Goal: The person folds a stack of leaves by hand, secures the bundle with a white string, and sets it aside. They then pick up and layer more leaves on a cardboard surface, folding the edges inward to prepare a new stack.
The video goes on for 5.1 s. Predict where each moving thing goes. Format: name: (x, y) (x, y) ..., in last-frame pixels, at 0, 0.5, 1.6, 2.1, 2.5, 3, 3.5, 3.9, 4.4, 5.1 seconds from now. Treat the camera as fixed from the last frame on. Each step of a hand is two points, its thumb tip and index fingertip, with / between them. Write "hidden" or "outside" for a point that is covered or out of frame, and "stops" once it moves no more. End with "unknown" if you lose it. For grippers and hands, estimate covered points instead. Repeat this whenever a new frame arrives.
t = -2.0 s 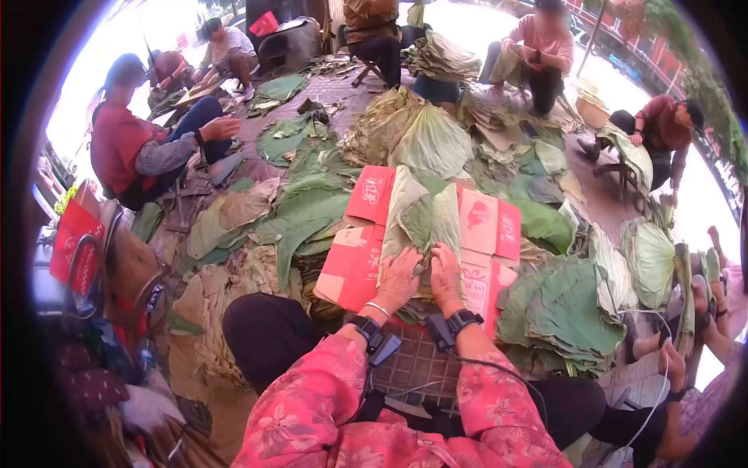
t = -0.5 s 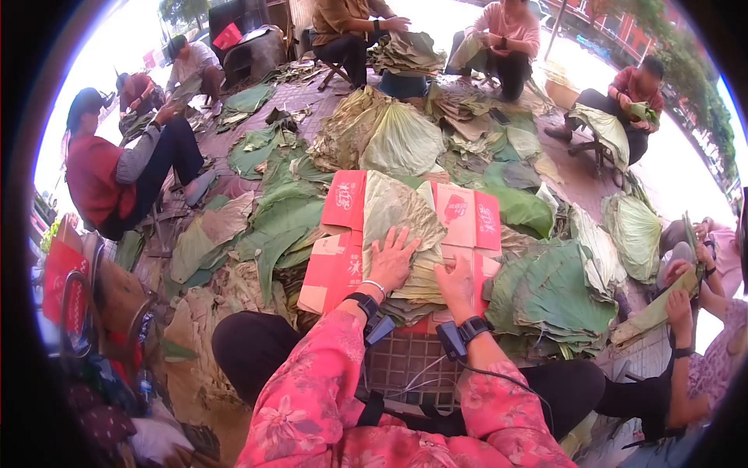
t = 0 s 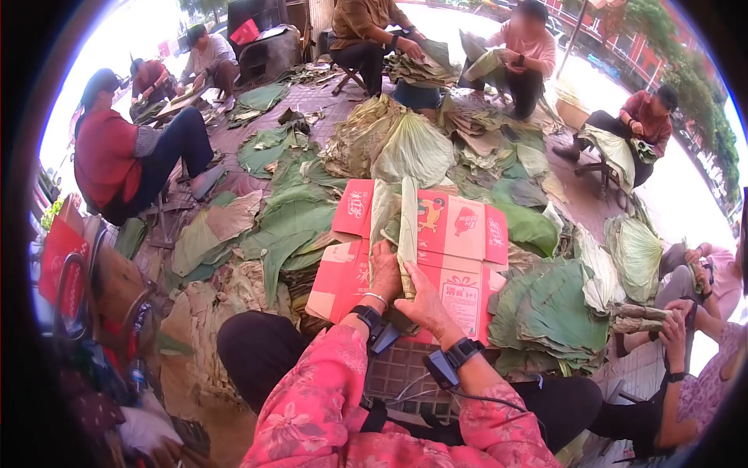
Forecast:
pale folded leaf bundle: (396, 240) (390, 238) (403, 264) (415, 261) (419, 267) (444, 274) (433, 270) stops
white string: hidden hidden (432, 373) (446, 333) (464, 269) (413, 263) (390, 249) (424, 272) (415, 274) (395, 283)
left hand: (406, 262)/(403, 252) (375, 248)/(371, 237) (397, 279)/(396, 271) (406, 286)/(413, 277) (411, 296)/(437, 288) (432, 295)/(436, 289) (422, 285)/(419, 273) (424, 278)/(429, 271) (434, 280)/(432, 276) (432, 285)/(437, 283)
right hand: (398, 301)/(410, 263) (374, 307)/(382, 279) (460, 382)/(457, 377) (428, 364)/(426, 361) (481, 300)/(471, 302) (480, 320)/(474, 312) (433, 280)/(433, 276) (417, 281)/(418, 275) (420, 257)/(412, 246) (437, 299)/(437, 296)

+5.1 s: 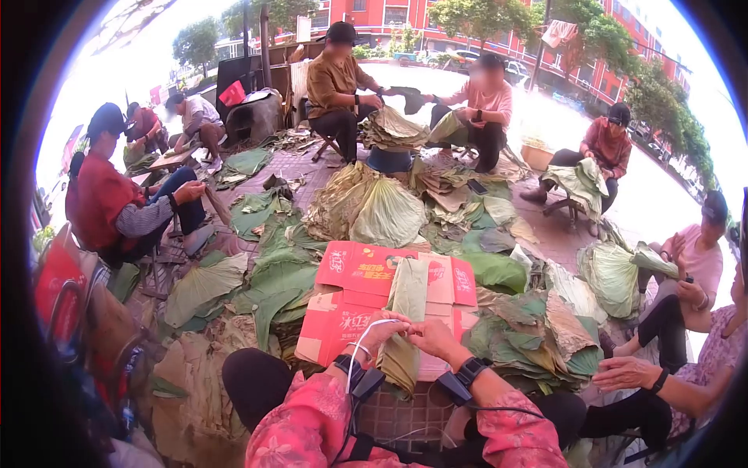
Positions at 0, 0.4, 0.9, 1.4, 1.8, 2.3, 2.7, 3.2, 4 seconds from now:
white string: (374, 326) (394, 339) (406, 337) (407, 334) (404, 337) (436, 321) (417, 325) (413, 334) (415, 332)
left hand: (407, 326)/(411, 324) (408, 328)/(412, 325) (411, 328)/(410, 323) (409, 327)/(406, 326) (418, 332)/(411, 330) (423, 334)/(421, 330) (419, 329)/(419, 332) (415, 333)/(415, 329) (408, 325)/(411, 321)
right hand: (411, 337)/(412, 335) (417, 322)/(414, 323) (416, 329)/(413, 328) (424, 323)/(428, 324) (427, 328)/(432, 329) (420, 327)/(423, 331) (426, 328)/(422, 324) (420, 342)/(420, 338) (413, 329)/(413, 326)

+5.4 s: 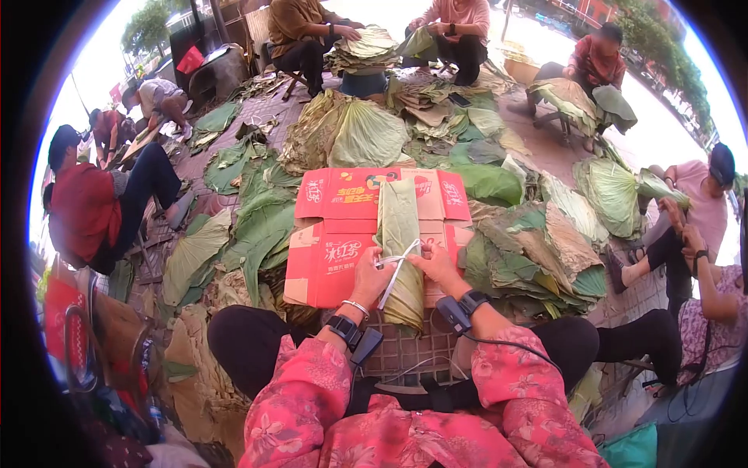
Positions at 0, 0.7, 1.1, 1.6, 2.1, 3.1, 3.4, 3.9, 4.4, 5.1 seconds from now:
pale folded leaf bundle: (400, 248) (632, 263) (568, 419) (583, 400) stops
white string: (400, 259) (632, 271) (561, 426) (580, 422) (580, 422) hidden hidden hidden hidden hidden
stack of green and brown leaves: (555, 243) (555, 243) (555, 243) (555, 243) (572, 211) (398, 224) (386, 136) (381, 220) stops
left hand: (393, 265)/(379, 251) (400, 261)/(395, 249) (403, 266)/(399, 253) (410, 274)/(407, 260) (420, 264)/(419, 249) (359, 201)/(367, 182) (323, 130)/(322, 126) (323, 261)/(327, 256) (341, 258)/(328, 255) (390, 254)/(384, 252)
right hand: (411, 254)/(414, 248) (645, 267)/(640, 258) (569, 426)/(580, 423) (589, 318)/(602, 293) (624, 230)/(626, 232) (445, 209)/(435, 195) (434, 161)/(429, 147) (418, 272)/(404, 258) (425, 241)/(434, 224) (433, 250)/(432, 248)

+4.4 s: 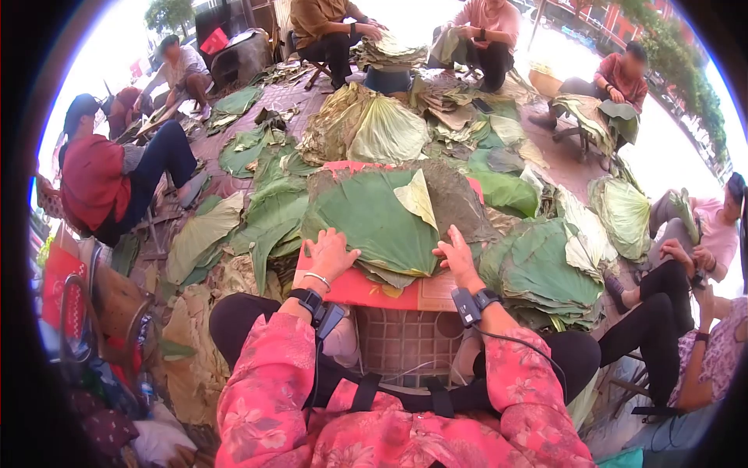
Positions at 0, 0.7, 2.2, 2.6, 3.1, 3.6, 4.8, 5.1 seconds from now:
stack of green and brown leaves: (392, 222) (392, 221) (390, 200) (397, 214) (390, 211) (390, 215) (398, 219) (402, 217)
left hand: (354, 252)/(342, 249) (405, 253)/(399, 251) (404, 286)/(406, 277) (401, 284)/(398, 279) (402, 272)/(396, 268) (383, 251)/(388, 248) (400, 285)/(401, 272) (400, 279)/(400, 269)
right hand: (441, 243)/(451, 228) (447, 253)/(446, 251) (428, 242)/(424, 247) (437, 245)/(434, 252) (442, 243)/(439, 249) (448, 238)/(444, 242) (464, 241)/(461, 245) (454, 247)/(459, 249)

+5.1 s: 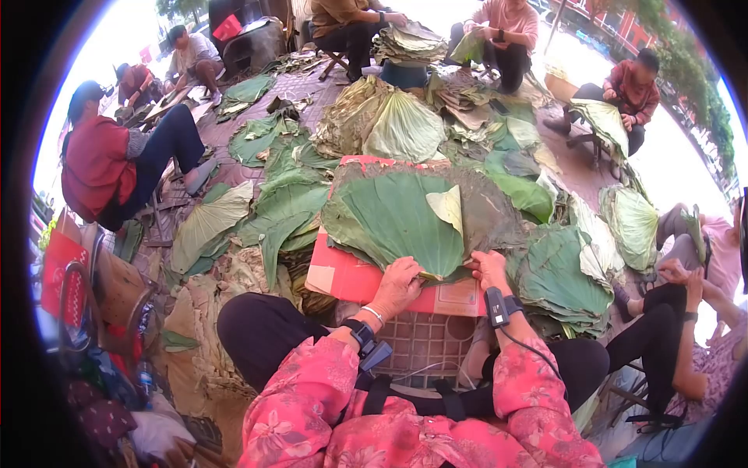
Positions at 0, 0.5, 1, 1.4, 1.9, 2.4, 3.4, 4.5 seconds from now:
left hand: (420, 281)/(420, 271) (416, 274)/(418, 265) (419, 288)/(423, 275) (418, 266)/(418, 256) (419, 289)/(423, 272) (396, 246)/(399, 247) (419, 295)/(424, 278) (426, 299)/(422, 281)
right hand: (473, 250)/(478, 253) (474, 255)/(475, 268) (467, 245)/(467, 250) (473, 261)/(471, 263) (459, 269)/(460, 268) (469, 257)/(467, 251) (470, 261)/(473, 250) (430, 248)/(441, 223)

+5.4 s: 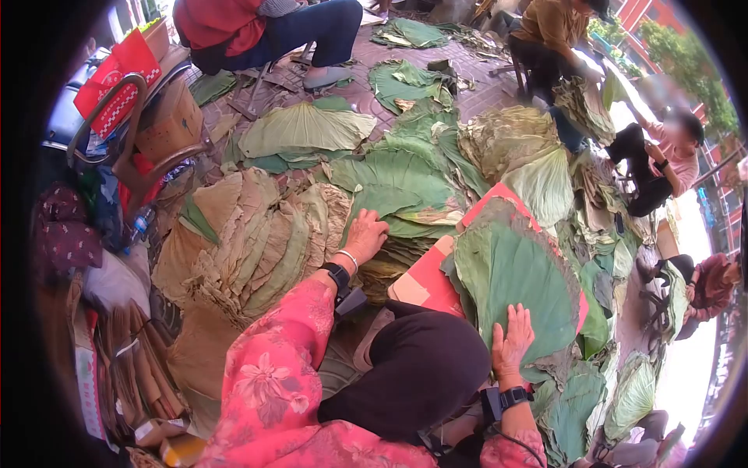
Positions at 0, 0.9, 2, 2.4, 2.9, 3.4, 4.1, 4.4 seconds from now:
stack of green and brown leaves: (514, 281) (514, 281) (514, 281) (514, 281) (514, 281) (514, 281) (514, 281) (500, 305)
fresh green lotus leaf: (392, 185) (416, 168) (387, 184) (384, 182) (388, 170) (405, 177) stops
left hand: (382, 236)/(385, 231) (400, 104)/(397, 104) (371, 220)/(371, 214) (382, 239)/(379, 220) (391, 191)/(376, 193) (380, 240)/(378, 222) (546, 304)/(557, 282) (478, 365)/(494, 331)

